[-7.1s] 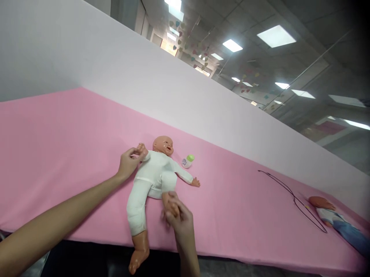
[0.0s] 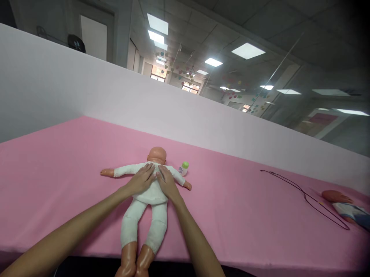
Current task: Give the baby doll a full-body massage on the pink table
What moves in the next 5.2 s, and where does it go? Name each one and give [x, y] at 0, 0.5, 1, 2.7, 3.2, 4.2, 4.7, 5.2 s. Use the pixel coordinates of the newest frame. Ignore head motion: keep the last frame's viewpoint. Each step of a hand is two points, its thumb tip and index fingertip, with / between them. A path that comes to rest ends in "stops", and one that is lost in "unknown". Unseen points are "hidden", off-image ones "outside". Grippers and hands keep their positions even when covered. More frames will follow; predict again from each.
left hand: [156, 174]/[157, 166] [136, 180]/[137, 172] [172, 150]/[178, 157] [158, 166]/[172, 168] [150, 167]/[152, 168] unknown
right hand: [158, 172]/[158, 165] [170, 183]/[174, 174] [188, 168]/[187, 164] [159, 168]/[159, 155] [160, 168]/[158, 169] [159, 174]/[156, 179] [156, 178]/[154, 184] unknown

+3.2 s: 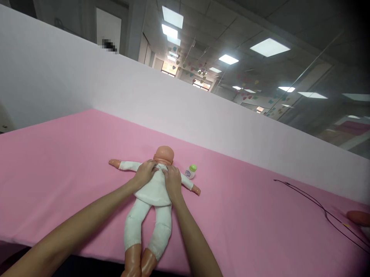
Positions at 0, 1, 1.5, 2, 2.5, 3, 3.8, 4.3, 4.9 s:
right hand: [166, 169]/[164, 170] [165, 175]/[161, 180] [162, 179]/[159, 185] unknown

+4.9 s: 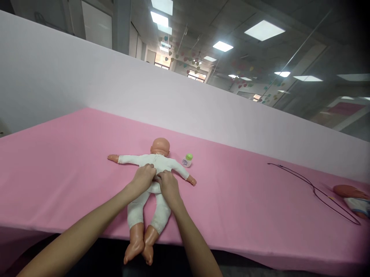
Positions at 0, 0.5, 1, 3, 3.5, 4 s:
left hand: [151, 174]/[153, 179] [151, 182]/[151, 188] unknown
right hand: [161, 177]/[157, 179] [160, 184]/[155, 187] [165, 167]/[163, 167] [161, 182]/[156, 186] [159, 189]/[156, 191] [169, 162]/[165, 162]

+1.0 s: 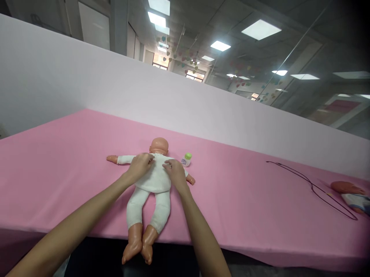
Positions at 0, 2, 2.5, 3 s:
right hand: [164, 166]/[162, 166] [160, 181]/[155, 186] [158, 188]/[155, 191] [167, 162]/[164, 161]

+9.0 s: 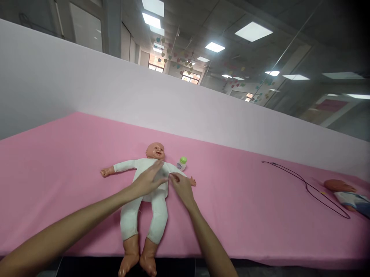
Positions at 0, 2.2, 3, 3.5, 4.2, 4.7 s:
left hand: [168, 176]/[165, 163] [154, 143]/[154, 146] [153, 145]/[151, 148] [151, 144]/[151, 150] [156, 160]/[155, 148] [155, 158]/[154, 148]
right hand: [172, 174]/[169, 173] [160, 145]/[159, 144] [159, 144]/[157, 144] [161, 143]/[159, 144] [155, 160]/[156, 146] [157, 160]/[158, 144]

